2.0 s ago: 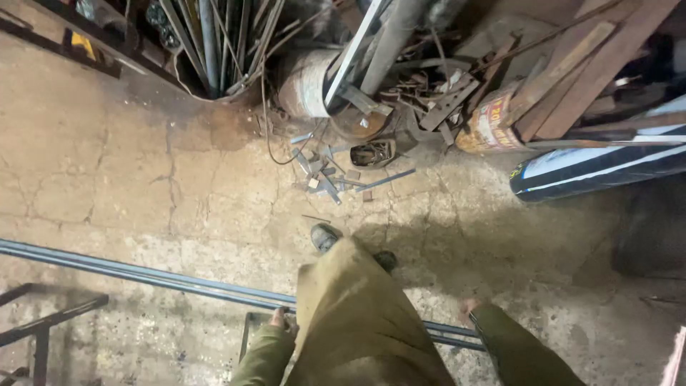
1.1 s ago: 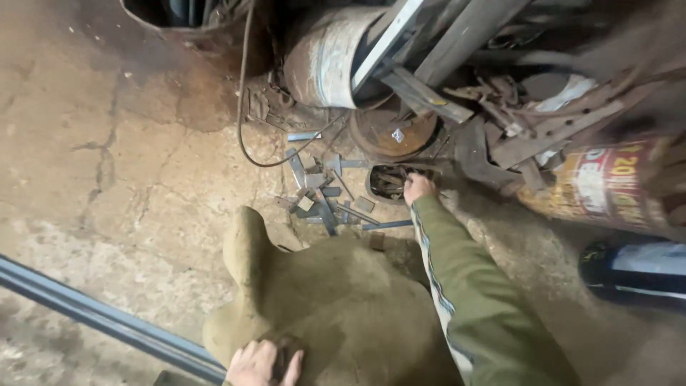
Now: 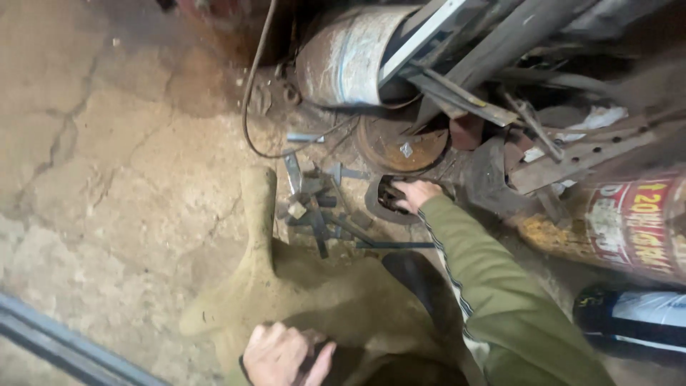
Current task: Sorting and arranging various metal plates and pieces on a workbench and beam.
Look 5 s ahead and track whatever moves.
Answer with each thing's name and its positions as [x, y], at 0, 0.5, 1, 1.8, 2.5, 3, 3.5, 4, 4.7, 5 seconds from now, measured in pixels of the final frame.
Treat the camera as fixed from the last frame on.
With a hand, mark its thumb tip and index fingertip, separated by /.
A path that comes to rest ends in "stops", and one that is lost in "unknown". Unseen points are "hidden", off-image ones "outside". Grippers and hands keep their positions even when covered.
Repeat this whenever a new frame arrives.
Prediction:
rusty flat metal bar: hidden hidden hidden hidden hidden hidden [435, 208] [450, 238] [440, 250] [446, 253]
left hand: [332, 343]/[319, 338] [376, 311]/[368, 304] [394, 300]/[388, 293] [400, 302]/[395, 296] [396, 290]/[388, 284] [394, 272]/[387, 269] [402, 260]/[390, 234] [399, 265]/[412, 234] [420, 288]/[424, 288] [426, 299]/[436, 293]
right hand: [398, 205]/[396, 188] [413, 201]/[412, 197] [391, 195]/[386, 196] [397, 196]/[397, 195] [398, 199]/[398, 198] [416, 192]/[416, 190] [474, 207]/[469, 208] [488, 236]/[477, 210] [472, 234]/[463, 211] [477, 232]/[467, 210]

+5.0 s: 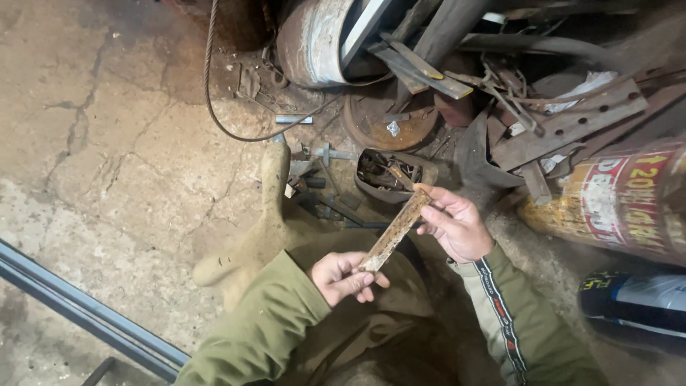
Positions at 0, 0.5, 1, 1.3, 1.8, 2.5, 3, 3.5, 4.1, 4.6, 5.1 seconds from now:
rusty flat metal bar: [394, 232] [399, 235] [390, 268] [362, 248] [253, 220] [257, 224] [256, 218] [251, 218] [253, 211] [254, 207] [258, 203]
left hand: [370, 276]/[382, 270] [374, 273]/[378, 249] [390, 301]/[383, 279] [366, 279]/[353, 281] [268, 239]/[276, 237] [274, 241]/[279, 237] [274, 238]/[279, 233] [271, 239]/[277, 235] [272, 231]/[277, 226] [273, 225]/[277, 220] [275, 220]/[280, 217]
right hand: [428, 211]/[419, 189] [433, 212]/[422, 191] [414, 257]/[410, 250] [397, 241]/[390, 230] [376, 184]/[374, 174] [394, 181]/[398, 179] [376, 179]/[380, 173] [356, 187]/[350, 178] [366, 183]/[367, 182] [373, 179]/[371, 172] [386, 208]/[376, 200]

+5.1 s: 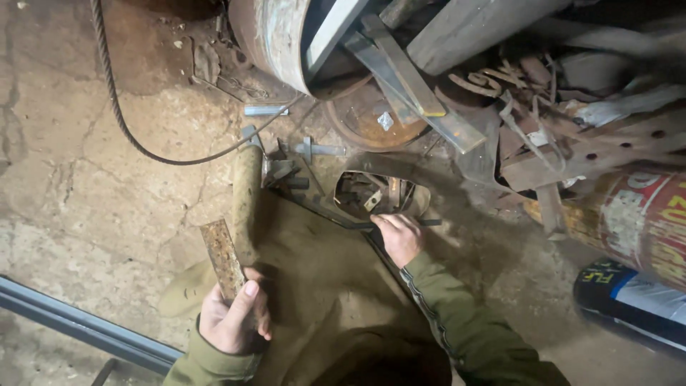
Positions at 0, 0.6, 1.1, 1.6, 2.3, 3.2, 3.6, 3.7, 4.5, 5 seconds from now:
rusty flat metal bar: [225, 264] [223, 270] [220, 271] [225, 268] [215, 281] [215, 287] [216, 286] [218, 286] [214, 296] [220, 296]
small shiny metal piece: hidden hidden hidden hidden hidden hidden [382, 203] [392, 213] [293, 244] [293, 244]
left hand: [249, 285]/[255, 275] [247, 291]/[254, 281] [247, 292]/[253, 280] [250, 288]/[256, 277] [243, 303]/[249, 290] [244, 308]/[250, 295] [247, 309]/[253, 295] [247, 308]/[253, 295] [246, 321]/[252, 307] [249, 318]/[254, 304]
right hand: [383, 225]/[372, 216] [370, 194]/[372, 187] [359, 183]/[362, 182] [418, 191]/[422, 188] [367, 181]/[369, 179] [391, 191]/[389, 189] [412, 194]/[413, 185] [417, 205]/[424, 193] [377, 176]/[389, 171] [416, 234]/[418, 219]

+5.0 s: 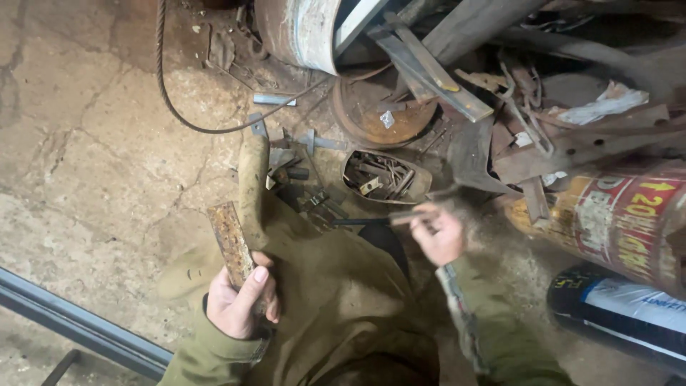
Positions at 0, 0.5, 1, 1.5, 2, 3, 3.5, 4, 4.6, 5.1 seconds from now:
thin dark metal plate: hidden hidden hidden hidden hidden hidden hidden hidden [426, 214] [474, 208]
right hand: [413, 220]/[416, 207] [393, 167]/[396, 167] [403, 211]/[398, 205] [387, 168]/[387, 170] [435, 195]/[436, 180] [394, 174]/[398, 170] [388, 173]/[392, 175] [391, 172]/[391, 174] [446, 214]/[436, 206] [470, 210]/[459, 212]

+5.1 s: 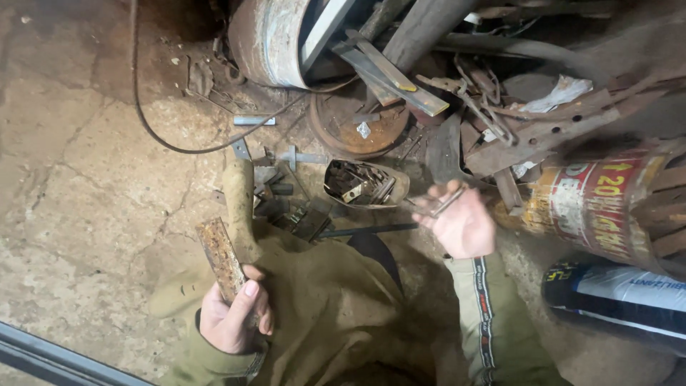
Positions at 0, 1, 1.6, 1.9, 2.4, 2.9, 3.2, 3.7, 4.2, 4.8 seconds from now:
rusty flat metal bar: [223, 263] [219, 261] [221, 252] [217, 253] [219, 259] [223, 256] [221, 255] [247, 250] [236, 265] [233, 259]
small off-white metal piece: hidden hidden hidden hidden hidden hidden [379, 198] [365, 234] [319, 198] [319, 198]
left hand: [251, 285]/[256, 273] [246, 281]/[253, 271] [212, 266]/[252, 263] [210, 268]/[249, 265] [219, 275]/[251, 271] [231, 271]/[253, 267] [235, 273]/[253, 266] [276, 275]/[276, 266] [267, 288]/[269, 276] [261, 282]/[265, 270]
right hand: [443, 204]/[433, 207] [379, 202]/[383, 201] [378, 247]/[382, 241] [386, 197]/[387, 198] [379, 199]/[383, 200] [386, 200]/[387, 199] [383, 197]/[389, 197] [378, 235]/[371, 246] [349, 243]/[352, 236] [375, 202]/[380, 202]

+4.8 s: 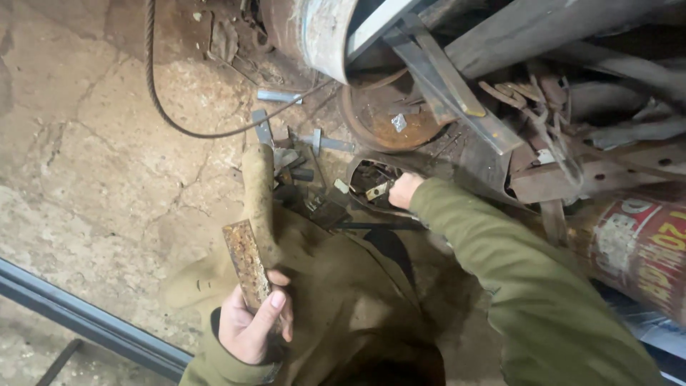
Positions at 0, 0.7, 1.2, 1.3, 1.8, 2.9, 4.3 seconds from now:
rusty flat metal bar: [249, 266] [248, 264] [246, 281] [245, 284] [229, 272] [239, 251] [235, 252]
silver rectangular metal plate: hidden [413, 193] [413, 234] [400, 249] hidden hidden hidden
pale metal tab with hole: [376, 192] [376, 192] [376, 192] [376, 192] [376, 192] [376, 192] [391, 169]
left hand: [277, 295]/[281, 280] [277, 291]/[282, 276] [275, 310]/[280, 293] [274, 314]/[278, 296] [261, 305]/[266, 285] [265, 284]/[272, 267] [262, 281]/[269, 265]
right hand: [400, 196]/[405, 196] [426, 199]/[430, 192] [414, 231]/[404, 230] [398, 243]/[397, 242] [333, 223]/[342, 216] [430, 195]/[441, 191] [385, 186]/[389, 182]

